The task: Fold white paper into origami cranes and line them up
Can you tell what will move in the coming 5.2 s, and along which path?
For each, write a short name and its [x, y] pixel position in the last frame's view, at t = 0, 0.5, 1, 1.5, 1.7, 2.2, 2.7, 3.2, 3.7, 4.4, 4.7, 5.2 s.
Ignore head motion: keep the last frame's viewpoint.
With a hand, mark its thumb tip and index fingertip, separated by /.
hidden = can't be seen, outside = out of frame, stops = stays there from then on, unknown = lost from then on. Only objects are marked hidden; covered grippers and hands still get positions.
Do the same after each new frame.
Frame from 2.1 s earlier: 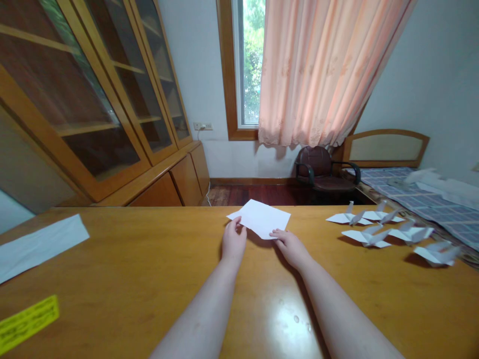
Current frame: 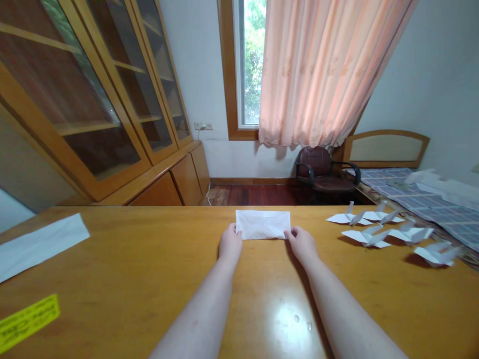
white square origami paper: [263, 224] [264, 224] [265, 229] [264, 230] [266, 230] [266, 233] [269, 236] [262, 242] stops
left hand: [240, 231]/[241, 227] [241, 232]/[241, 229] [242, 236]/[239, 231] [239, 236]/[236, 226] [244, 238]/[248, 225] [271, 255]/[271, 238] [270, 252]/[274, 246] [276, 257]/[275, 235] [262, 245]/[254, 230] unknown
right hand: [286, 231]/[289, 237] [289, 229]/[291, 235] [290, 234]/[293, 238] [291, 234]/[293, 238] [293, 234]/[294, 234] [287, 233]/[279, 223] [279, 239]/[286, 227] [271, 244]/[272, 230] [270, 245]/[274, 229] [281, 236]/[289, 225] [286, 235]/[290, 226] [289, 232]/[288, 229]

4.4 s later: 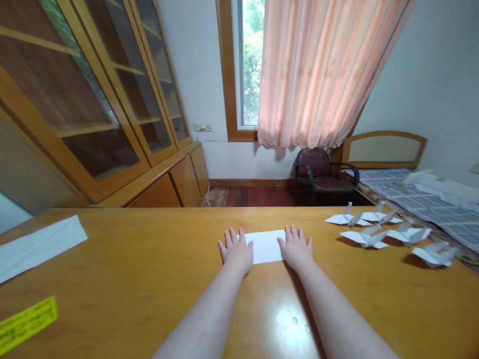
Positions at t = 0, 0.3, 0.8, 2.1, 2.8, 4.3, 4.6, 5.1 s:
white square origami paper: [264, 246] [264, 246] [264, 245] [265, 244] [266, 240] [275, 228] [272, 225] [256, 219]
right hand: [280, 237]/[288, 226] [285, 236]/[289, 227] [287, 233]/[287, 230] [283, 236]/[283, 227] [292, 227]/[289, 226] [300, 225]/[300, 223] [299, 225]/[301, 221] [279, 235]/[287, 216]

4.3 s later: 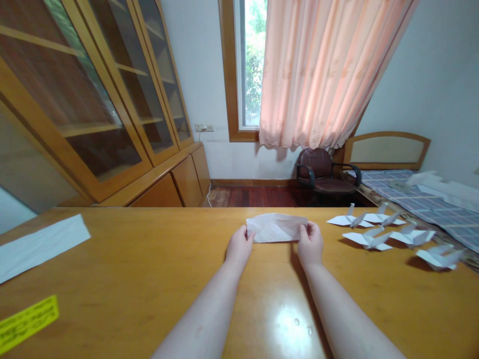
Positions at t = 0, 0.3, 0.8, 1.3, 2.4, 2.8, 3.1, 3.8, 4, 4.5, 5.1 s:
white square origami paper: [276, 228] [273, 225] [258, 219] [264, 221] [266, 227] [266, 225] [264, 222] [265, 222] [265, 222] [266, 227] [265, 230]
left hand: [253, 233]/[252, 234] [249, 230]/[249, 229] [250, 236]/[258, 231] [257, 241]/[264, 238] [256, 249]/[263, 236] [254, 243]/[254, 230] [247, 240]/[247, 230] [243, 236]/[245, 233] [245, 232]/[243, 235] [245, 231]/[244, 229] [245, 239]/[244, 229]
right hand: [302, 226]/[302, 224] [301, 226]/[303, 221] [281, 236]/[289, 217] [283, 245]/[274, 232] [284, 243]/[278, 231] [285, 237]/[280, 233] [284, 236]/[280, 235] [286, 234]/[287, 238] [287, 233]/[286, 236] [288, 233]/[290, 235] [287, 237]/[289, 232]

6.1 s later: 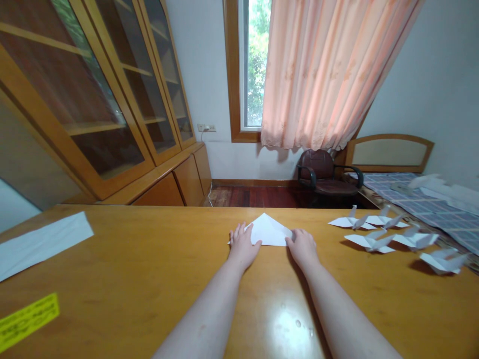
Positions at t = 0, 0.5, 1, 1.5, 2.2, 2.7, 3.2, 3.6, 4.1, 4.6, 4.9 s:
right hand: [289, 237]/[291, 233] [286, 237]/[289, 228] [268, 250]/[263, 238] [282, 239]/[288, 228] [282, 240]/[288, 228] [281, 240]/[288, 228] [284, 239]/[288, 229] [284, 239]/[287, 231] [284, 239]/[292, 226] [285, 238]/[287, 235] [288, 232]/[286, 234]

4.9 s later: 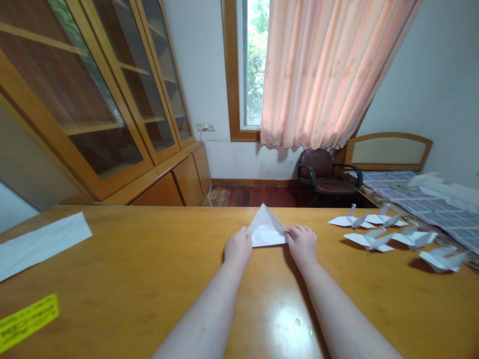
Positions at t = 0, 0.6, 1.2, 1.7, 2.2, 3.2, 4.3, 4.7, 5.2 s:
left hand: [250, 234]/[247, 236] [247, 230]/[247, 231] [252, 246]/[263, 238] [261, 249]/[262, 233] [253, 246]/[257, 232] [246, 237]/[250, 229] [248, 232]/[247, 222] [248, 239]/[252, 225] [270, 254]/[267, 235]
right hand: [288, 232]/[286, 233] [294, 232]/[286, 228] [287, 235]/[283, 230] [275, 245]/[275, 230] [268, 258]/[266, 237] [296, 238]/[291, 239] [290, 234]/[291, 238] [289, 236]/[292, 232] [289, 236]/[296, 232]

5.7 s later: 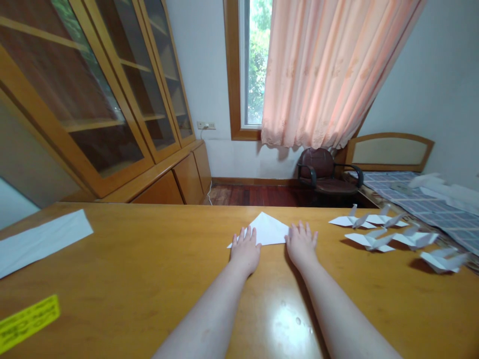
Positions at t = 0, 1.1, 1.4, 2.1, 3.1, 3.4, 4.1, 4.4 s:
left hand: [259, 244]/[255, 229] [257, 241]/[248, 227] [261, 241]/[254, 222] [256, 241]/[245, 228] [253, 239]/[249, 230] [253, 240]/[249, 228] [249, 237]/[248, 223] [251, 236]/[253, 234]

